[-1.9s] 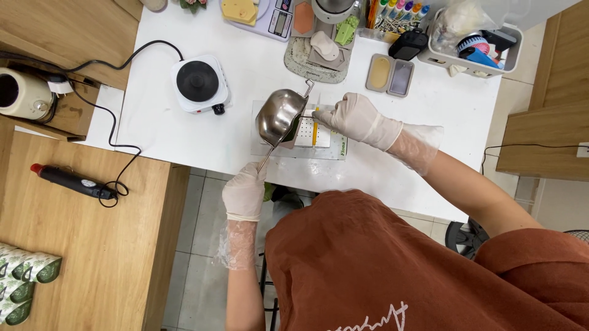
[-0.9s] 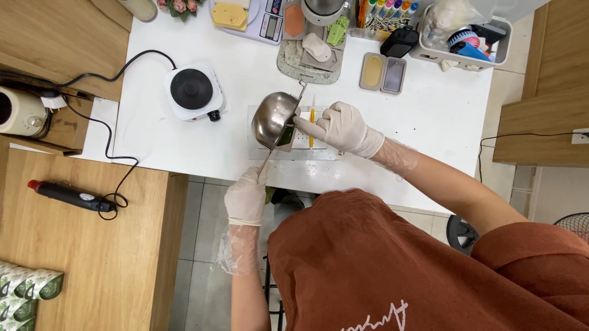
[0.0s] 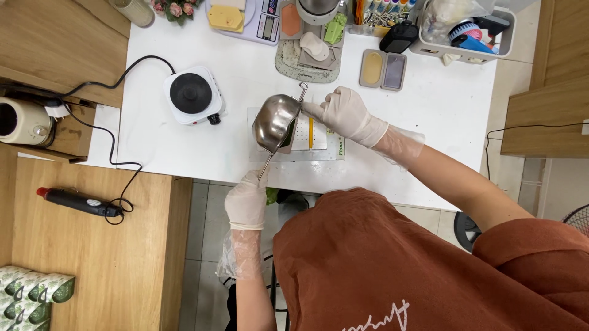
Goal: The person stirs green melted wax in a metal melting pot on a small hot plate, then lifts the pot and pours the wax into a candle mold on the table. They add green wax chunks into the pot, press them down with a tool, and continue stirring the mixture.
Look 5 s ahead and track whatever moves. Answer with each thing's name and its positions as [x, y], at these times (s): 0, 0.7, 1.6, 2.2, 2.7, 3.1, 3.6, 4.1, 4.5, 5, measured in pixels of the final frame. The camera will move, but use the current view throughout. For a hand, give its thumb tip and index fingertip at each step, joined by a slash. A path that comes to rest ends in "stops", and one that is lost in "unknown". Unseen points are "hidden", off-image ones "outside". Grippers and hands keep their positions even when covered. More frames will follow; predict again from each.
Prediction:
steel melting pot with wire handle: [276, 122] [275, 125] [274, 125] [275, 123] [274, 122] [272, 122] [271, 119] [263, 115] [259, 117] [244, 123]
thin metal stirring stick: [299, 104] [301, 118] [302, 108] [304, 119] [301, 107] [299, 110] [300, 121] [300, 123] [301, 122] hidden
left hand: [259, 179]/[257, 176] [262, 174]/[256, 180] [263, 173]/[257, 180] [264, 171]/[259, 176] [263, 171]/[258, 175] [259, 171]/[254, 174] [257, 173]/[256, 162] [256, 164]/[250, 169] [257, 164]/[250, 173] [256, 172]/[264, 191]
right hand: [320, 109]/[305, 103] [323, 115]/[305, 111] [322, 109]/[307, 101] [326, 119]/[311, 115] [322, 110]/[307, 102] [319, 115]/[307, 105] [324, 122]/[308, 116] [331, 126]/[310, 119] [333, 126]/[311, 118] [278, 139]/[271, 119]

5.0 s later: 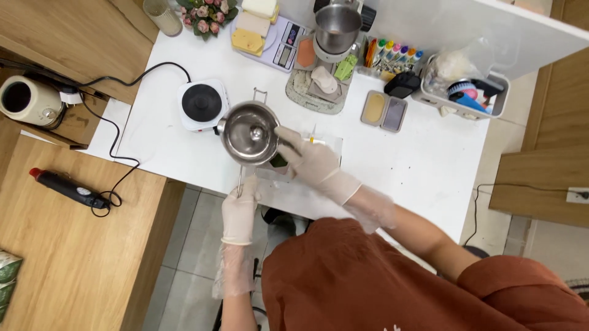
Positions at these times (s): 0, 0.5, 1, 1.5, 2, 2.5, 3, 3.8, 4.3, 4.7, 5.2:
steel melting pot with wire handle: [250, 133] [190, 156] [188, 103] [200, 99] [205, 103] stops
gray rounded silicone mold: hidden hidden hidden hidden hidden hidden hidden hidden [355, 84] [339, 84] [253, 83]
light green wax chunks: [346, 67] [346, 67] [346, 67] [346, 67] [346, 67] hidden hidden hidden [359, 85] [348, 91] [272, 94]
left hand: [253, 178]/[257, 197] [198, 193]/[217, 206] [179, 136]/[198, 152] [193, 127]/[204, 145] [192, 132]/[203, 139] [153, 130]/[160, 141] [138, 144]/[147, 152] [141, 142]/[152, 150] [145, 140]/[154, 148] [152, 141]/[161, 148] [167, 145]/[177, 150]
right hand: [279, 150]/[276, 131] [290, 196]/[278, 174] [324, 135]/[324, 124] [300, 130]/[303, 124] [339, 96]/[342, 98] [356, 84]/[362, 86] [359, 84]/[362, 86] [359, 81]/[362, 78] [363, 82]/[363, 78] [354, 91]/[354, 92] [270, 89]/[271, 90]

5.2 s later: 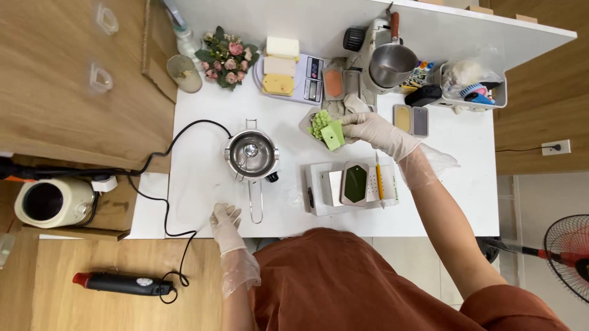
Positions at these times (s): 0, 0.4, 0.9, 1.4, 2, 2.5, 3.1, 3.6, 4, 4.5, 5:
gray rounded silicone mold: [319, 126] [266, 149] [250, 150] [252, 140] [260, 144] [311, 125] [407, 147] [406, 161] stops
light green wax chunks: [327, 130] [258, 153] [254, 159] stops
left hand: [215, 205]/[222, 207] [245, 190]/[258, 188] [263, 188]/[272, 186] [261, 188]/[270, 187] [259, 191]/[267, 191] [254, 192]/[263, 190] [254, 195]/[256, 194] [259, 193]/[258, 197] [260, 192]/[260, 195] [261, 201]/[264, 200] [229, 223]/[229, 217]
right hand: [344, 129]/[338, 128] [272, 150]/[270, 145] [268, 149]/[257, 140] [265, 136]/[264, 133] [271, 141]/[269, 134] [331, 125]/[331, 120] [425, 150]/[423, 150] [420, 166]/[417, 165] [451, 154]/[452, 151] [279, 201]/[277, 197] [284, 182]/[287, 176]

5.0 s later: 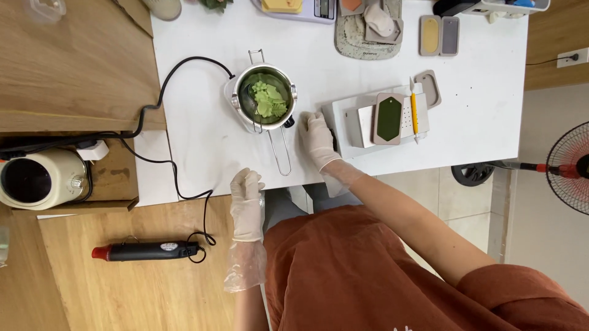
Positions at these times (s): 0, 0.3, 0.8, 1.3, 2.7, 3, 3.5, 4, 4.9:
gray hexagonal mold filled with dark green wax: [388, 119] [388, 119] [388, 119] [388, 119] [388, 119] [388, 119] [388, 119] [388, 119] [375, 132]
yellow carving tool: [414, 113] [414, 113] [414, 113] [414, 113] [414, 113] [414, 113] [414, 113] [414, 113] [457, 91]
left hand: [253, 177]/[249, 170] [251, 177]/[248, 172] [249, 175]/[244, 167] [243, 174]/[239, 167] [227, 181]/[226, 173] [228, 175]/[227, 166] [229, 166]/[226, 156] [324, 144]/[315, 131] [436, 80]/[415, 79]
right hand: [301, 124]/[304, 117] [300, 121]/[300, 117] [300, 131]/[301, 130] [308, 112]/[311, 117] [284, 88]/[286, 88] [306, 102]/[305, 99] [459, 192]/[457, 192] [450, 227]/[451, 222] [468, 98]/[472, 87]

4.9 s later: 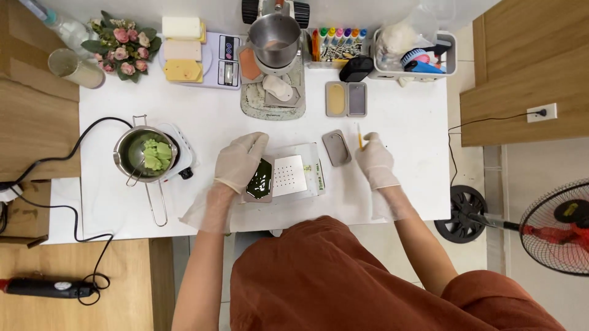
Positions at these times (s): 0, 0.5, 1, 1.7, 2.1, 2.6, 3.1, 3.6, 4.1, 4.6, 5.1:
gray hexagonal mold filled with dark green wax: [259, 179] [266, 174] [270, 174] [266, 188] stops
yellow carving tool: [360, 141] [367, 144] [365, 149] [360, 155] [357, 159] stops
gray hexagonal silicone mold: [249, 64] [249, 64] [249, 64] [249, 64] [259, 57] [259, 62] [213, 102] [252, 164] [247, 160] stops
orange hexagonal wax tablet: [249, 63] [249, 63] [249, 63] [249, 63] [259, 56] [259, 61] [214, 103] [251, 162] [246, 158] [245, 156] [241, 156]
left hand: [264, 138]/[262, 135] [262, 141]/[260, 144] [258, 143]/[258, 152] [226, 150]/[231, 148] [212, 173]/[215, 166] [217, 172]/[228, 166] [189, 146]/[192, 137] [221, 135]/[236, 134] [210, 128]/[230, 131] [203, 128]/[230, 123] [201, 129]/[230, 128]
right hand: [361, 148]/[368, 138] [366, 153]/[374, 145] [363, 155]/[374, 145] [297, 106]/[304, 100] [248, 68]/[264, 31] [254, 75]/[264, 48] [196, 124]/[210, 86] [251, 120]/[237, 121] [249, 120]/[239, 131] [256, 116]/[242, 125] [250, 121]/[236, 127]

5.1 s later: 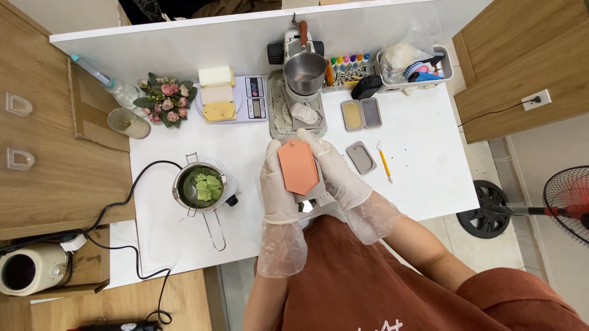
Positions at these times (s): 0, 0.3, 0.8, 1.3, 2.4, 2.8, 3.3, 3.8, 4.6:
gray hexagonal silicone mold: [302, 171] [302, 170] [300, 167] [299, 166] [295, 156] [295, 155] [298, 155] [302, 143] [316, 149]
orange hexagonal wax tablet: [298, 166] [299, 164] [293, 165] [291, 163] [296, 161] [297, 160] [298, 158] [292, 157] [277, 169]
left hand: [270, 145]/[290, 141] [272, 144]/[289, 144] [269, 147]/[282, 144] [264, 145]/[280, 145] [267, 144]/[284, 147] [268, 143]/[284, 145] [269, 142]/[283, 142] [265, 148]/[288, 145] [256, 150]/[287, 142]
right hand: [307, 132]/[291, 141] [306, 129]/[292, 138] [310, 133]/[293, 145] [305, 156]/[293, 152] [305, 142]/[295, 146] [304, 136]/[297, 146] [304, 136]/[300, 147] [303, 128]/[311, 140] [322, 128]/[327, 142]

